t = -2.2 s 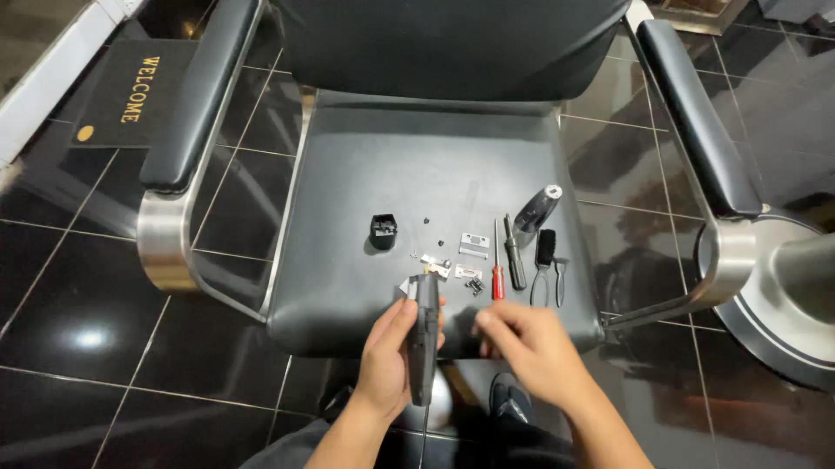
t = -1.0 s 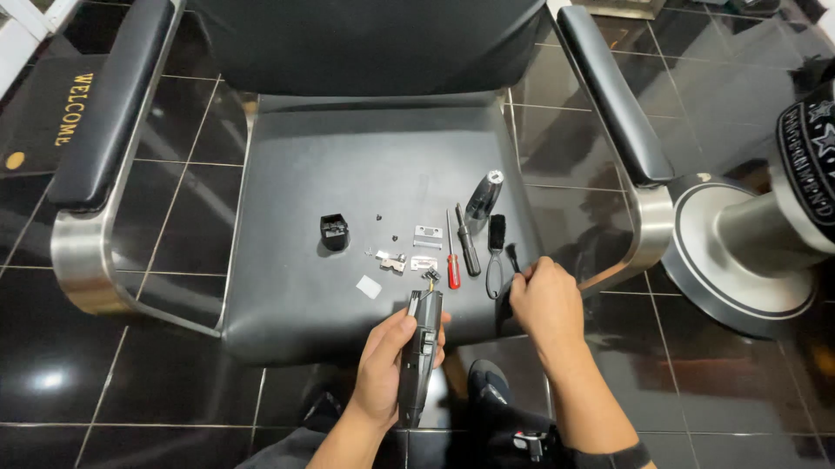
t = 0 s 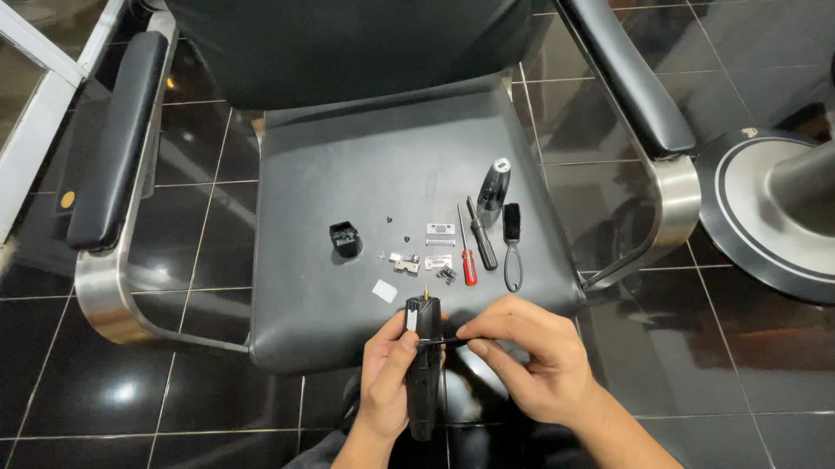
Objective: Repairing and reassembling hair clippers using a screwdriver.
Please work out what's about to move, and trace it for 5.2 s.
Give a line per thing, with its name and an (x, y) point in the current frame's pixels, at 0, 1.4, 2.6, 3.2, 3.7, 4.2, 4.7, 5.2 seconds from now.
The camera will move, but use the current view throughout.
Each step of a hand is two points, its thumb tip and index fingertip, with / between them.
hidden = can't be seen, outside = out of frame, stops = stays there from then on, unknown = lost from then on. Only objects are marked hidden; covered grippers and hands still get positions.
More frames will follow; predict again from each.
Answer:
black hair clipper body: (423, 366) (408, 361) (422, 351) (425, 340) (427, 341) (424, 335) stops
small thin black cleaning brush: (454, 340) (458, 354) (464, 333) (452, 351) (453, 365) (463, 349) (475, 338) (462, 343)
left hand: (411, 336)/(440, 318) (384, 327)/(424, 308) (394, 329)/(431, 304) (408, 327)/(426, 297) (412, 329)/(426, 301) (423, 336)/(421, 298) (450, 348)/(426, 304) (454, 351)/(431, 308)
right hand: (475, 346)/(469, 333) (473, 359)/(467, 347) (481, 337)/(475, 328) (472, 358)/(465, 347) (469, 361)/(464, 351) (478, 353)/(473, 343) (488, 337)/(486, 327) (486, 344)/(481, 334)

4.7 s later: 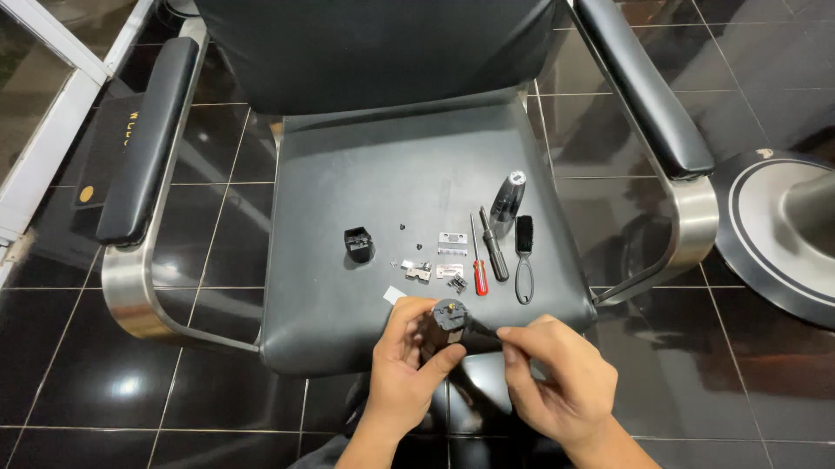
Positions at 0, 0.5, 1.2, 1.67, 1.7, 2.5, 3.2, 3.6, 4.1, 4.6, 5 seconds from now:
black hair clipper body: (442, 332) (443, 335) (443, 335) (441, 333) (441, 333) (427, 333) (418, 332) (413, 333) (410, 339) (419, 345) (415, 348)
small thin black cleaning brush: (493, 339) (480, 343) (478, 349) (480, 332) (481, 330) (485, 304) (434, 353) (436, 357) (438, 353) (499, 319) (478, 313)
left hand: (464, 350)/(442, 306) (467, 354)/(447, 310) (465, 349)/(442, 311) (461, 348)/(440, 309) (460, 350)/(441, 308) (401, 306)/(434, 296) (385, 300)/(432, 284) (379, 300)/(430, 282) (381, 300)/(437, 295) (392, 303)/(443, 310) (405, 313)/(443, 313)
right hand: (504, 339)/(503, 329) (502, 346)/(498, 336) (497, 348)/(494, 340) (472, 358)/(468, 344) (468, 362)/(463, 346) (507, 309)/(499, 298) (458, 361)/(445, 353) (461, 363)/(449, 353) (465, 363)/(453, 353) (517, 311)/(514, 299) (487, 324)/(487, 316)

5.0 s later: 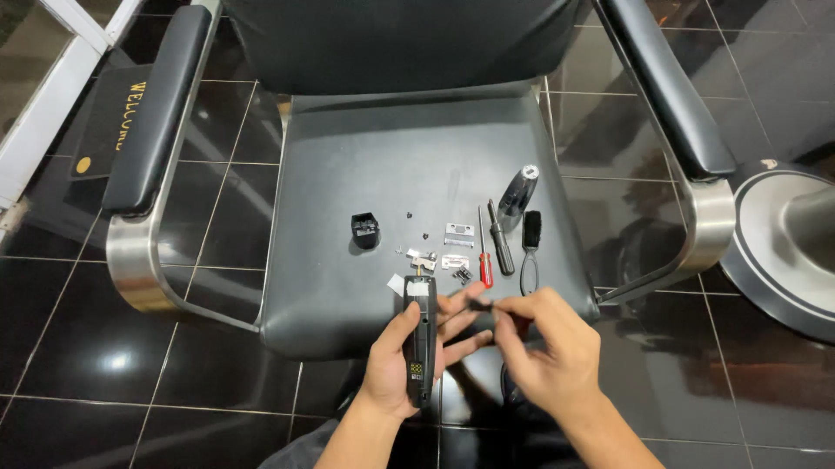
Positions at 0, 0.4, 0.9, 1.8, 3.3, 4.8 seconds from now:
black hair clipper body: (420, 339) (425, 340) (433, 346) (417, 341) (397, 323) (403, 327)
small thin black cleaning brush: (488, 306) (476, 315) hidden hidden (539, 266) (539, 266)
red-handled screwdriver: (483, 251) (483, 251) (483, 251) (483, 251) (460, 317) (469, 318)
left hand: (411, 303)/(450, 304) (414, 302)/(466, 285) (439, 311)/(470, 291) (408, 302)/(441, 306) (379, 289)/(407, 268) (395, 290)/(416, 293)
right hand: (495, 317)/(496, 309) (497, 311)/(501, 303) (522, 283)/(529, 281) (498, 274)/(509, 269) (501, 304)/(500, 302) (470, 316)/(483, 320)

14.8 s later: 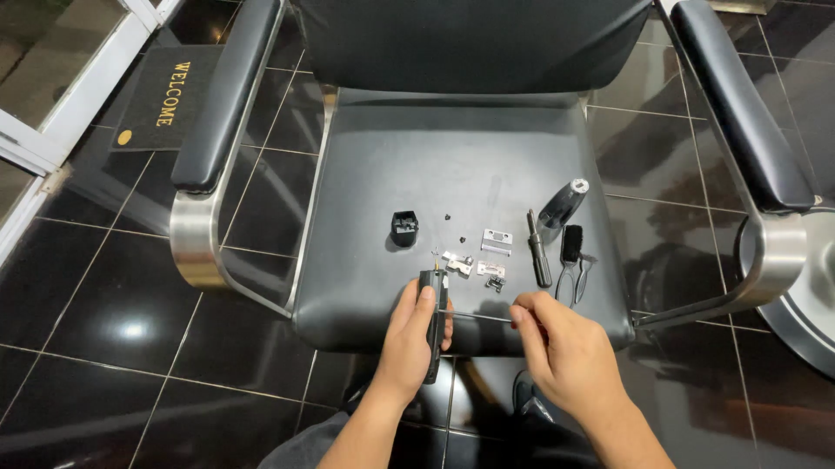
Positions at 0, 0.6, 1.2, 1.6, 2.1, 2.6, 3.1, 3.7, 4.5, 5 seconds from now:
red-handled screwdriver: (508, 320) (505, 318) (504, 315) (503, 317) (507, 320) (522, 325) (524, 325) (527, 323) (534, 328) (535, 330)
left hand: (426, 287)/(446, 299) (423, 285)/(443, 300) (421, 285)/(443, 295) (421, 285)/(443, 296) (419, 285)/(443, 283) (424, 279)/(453, 275) (419, 273)/(449, 277) (419, 275)/(450, 277) (422, 276)/(455, 278) (424, 279)/(457, 271)
right hand: (516, 311)/(520, 307) (510, 320)/(522, 307) (507, 323)/(519, 308) (507, 327)/(516, 307) (526, 317)/(524, 308) (550, 325)/(546, 309) (541, 339)/(548, 310) (543, 339)/(546, 308) (545, 344)/(551, 309) (557, 335)/(552, 301)

